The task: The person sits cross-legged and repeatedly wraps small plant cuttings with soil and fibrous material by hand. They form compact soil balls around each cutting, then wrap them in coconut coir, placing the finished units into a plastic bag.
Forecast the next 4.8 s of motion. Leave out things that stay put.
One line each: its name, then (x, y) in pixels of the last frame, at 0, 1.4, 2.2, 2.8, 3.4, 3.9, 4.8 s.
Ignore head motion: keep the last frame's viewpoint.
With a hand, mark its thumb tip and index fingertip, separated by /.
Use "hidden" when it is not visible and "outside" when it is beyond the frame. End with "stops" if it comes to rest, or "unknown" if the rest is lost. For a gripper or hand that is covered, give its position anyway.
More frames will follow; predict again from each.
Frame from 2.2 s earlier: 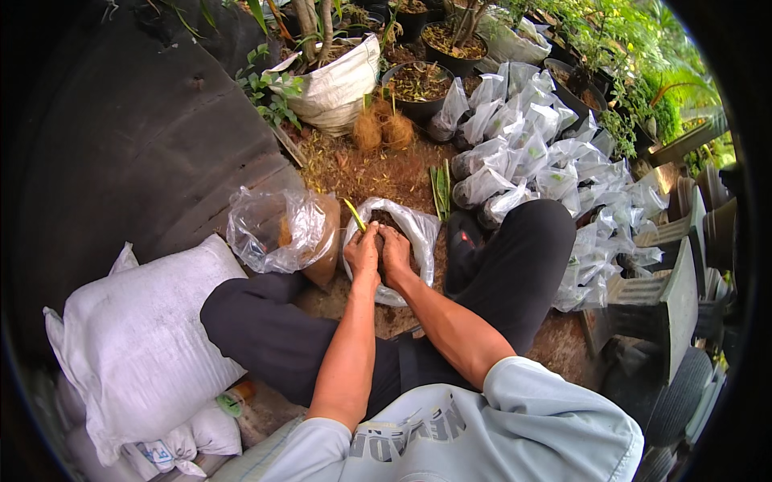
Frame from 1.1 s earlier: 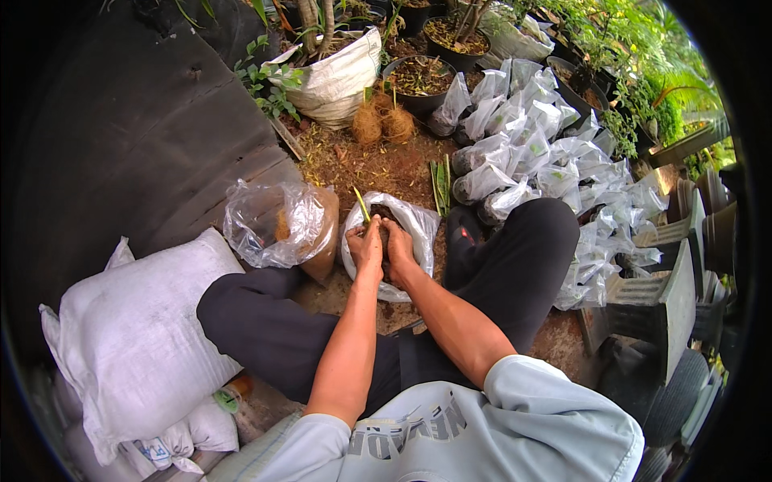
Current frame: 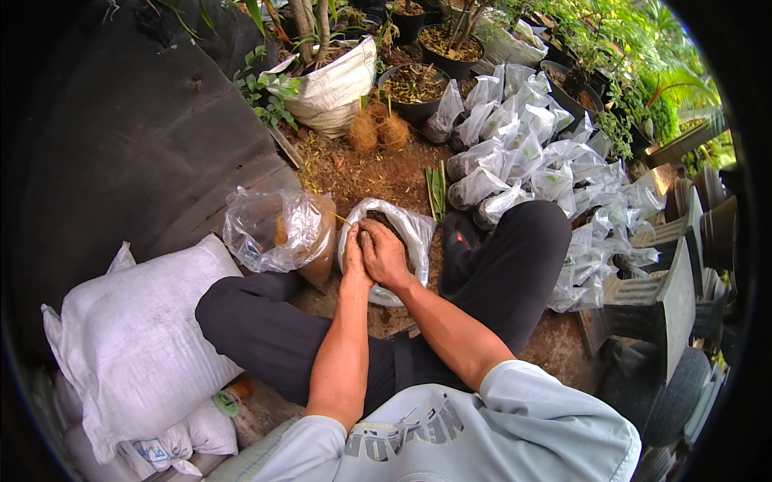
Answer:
left hand: (351, 225)/(365, 222) (349, 208)/(369, 203) (351, 226)/(369, 222) (352, 220)/(372, 217) (350, 222)/(372, 214) (340, 224)/(360, 214) (335, 217)/(356, 208)
right hand: (364, 235)/(361, 223) (365, 224)/(356, 212) (360, 241)/(353, 232) (359, 245)/(351, 235) (359, 237)/(352, 229) (348, 252)/(340, 236) (346, 249)/(339, 232)

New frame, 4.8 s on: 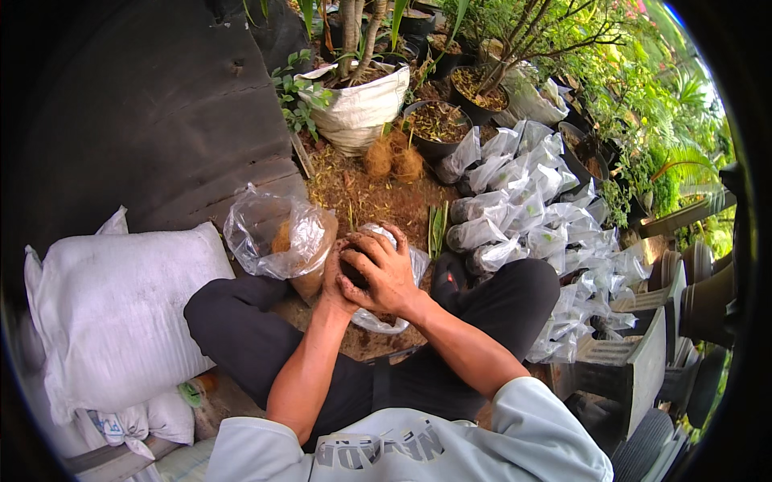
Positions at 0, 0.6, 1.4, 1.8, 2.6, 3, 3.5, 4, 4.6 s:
soil ball with green plant cutting: (359, 263) (362, 264) (357, 255) (365, 255) (361, 253) (358, 261) (354, 262) (353, 264) (317, 178)
left hand: (344, 237)/(366, 233) (345, 230)/(371, 229) (335, 230)/(365, 223) (347, 228)/(366, 226) (346, 229)/(367, 226) (342, 235)/(362, 229) (331, 234)/(355, 230) (335, 233)/(360, 231) (297, 140)/(325, 154)
right hand: (351, 271)/(349, 254) (349, 271)/(356, 243) (362, 242)/(359, 234) (366, 240)/(362, 232) (372, 233)/(362, 227) (356, 254)/(351, 235) (342, 265)/(342, 238) (349, 270)/(345, 248) (381, 254)/(382, 246)

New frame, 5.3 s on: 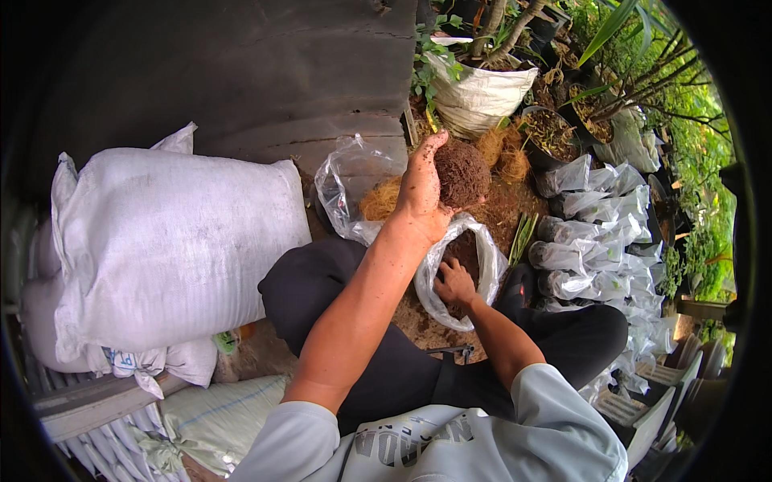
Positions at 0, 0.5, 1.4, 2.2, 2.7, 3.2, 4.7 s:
soil ball with green plant cutting: (458, 175) (464, 180) (455, 238) (464, 269) (463, 266) (466, 264) (466, 271)
left hand: (439, 130)/(462, 139) (447, 137)/(472, 151) (454, 209)/(464, 213) (468, 245)/(478, 248) (461, 240)/(472, 245) (463, 238)/(475, 238) (456, 240)/(470, 245)
right hand: (434, 282)/(440, 266) (458, 285)/(453, 271) (482, 252)/(477, 248) (477, 260)/(472, 252) (479, 255)/(473, 247) (495, 246)/(497, 229) (473, 266)/(475, 253)

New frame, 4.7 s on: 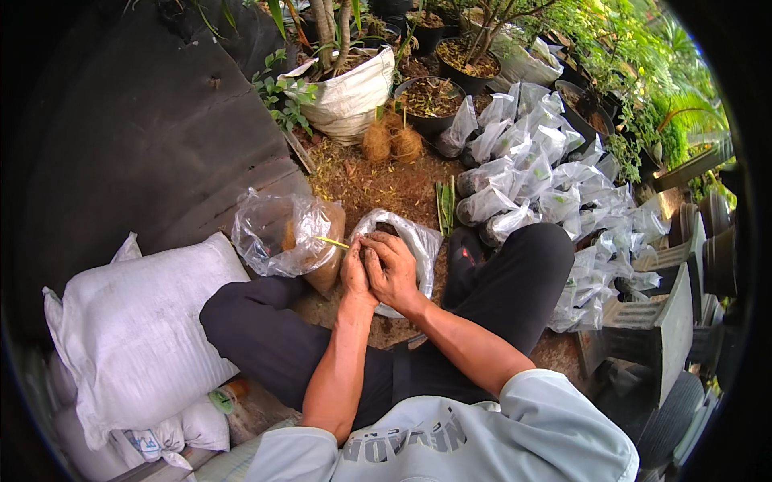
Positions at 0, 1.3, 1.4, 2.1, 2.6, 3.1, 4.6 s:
left hand: (355, 238)/(368, 236) (363, 237)/(384, 232) (363, 233)/(383, 229) (345, 222)/(370, 217) (347, 232)/(371, 224) (350, 231)/(368, 225) (344, 222)/(369, 205)
right hand: (370, 253)/(367, 241) (367, 275)/(352, 258) (367, 270)/(354, 251) (363, 254)/(353, 234) (359, 270)/(343, 252) (360, 265)/(347, 245) (360, 257)/(358, 232)

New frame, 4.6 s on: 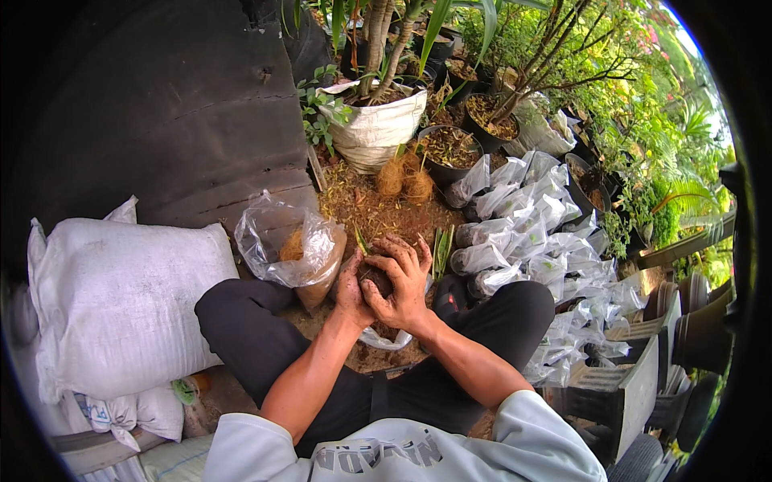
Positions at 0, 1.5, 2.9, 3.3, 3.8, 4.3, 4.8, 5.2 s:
right hand: (368, 283)/(372, 259) (369, 284)/(372, 261) (380, 272)/(381, 261) (373, 290)/(370, 273) (371, 281)/(370, 263) (379, 267)/(378, 255) (382, 260)/(380, 246) (387, 258)/(386, 249)

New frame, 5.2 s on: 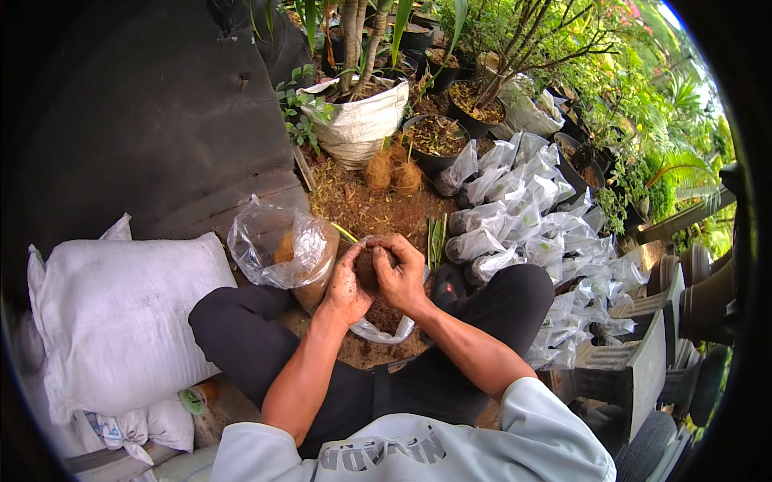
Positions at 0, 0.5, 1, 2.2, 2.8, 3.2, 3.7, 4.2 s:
soil ball with green plant cutting: (370, 268) (368, 278) (369, 283) (366, 269) (364, 282) (376, 263) (360, 264) (365, 259)
left hand: (355, 243)/(376, 240) (354, 252)/(374, 247) (353, 259)/(376, 256) (351, 245)/(372, 238) (352, 253)/(375, 247) (367, 248)/(371, 238) (339, 240)/(356, 235) (355, 246)/(357, 235)
right hand: (376, 252)/(374, 242) (362, 273)/(358, 259) (357, 289)/(352, 270) (380, 257)/(376, 241) (357, 294)/(346, 276) (394, 240)/(376, 225) (383, 242)/(378, 221) (372, 234)/(356, 232)

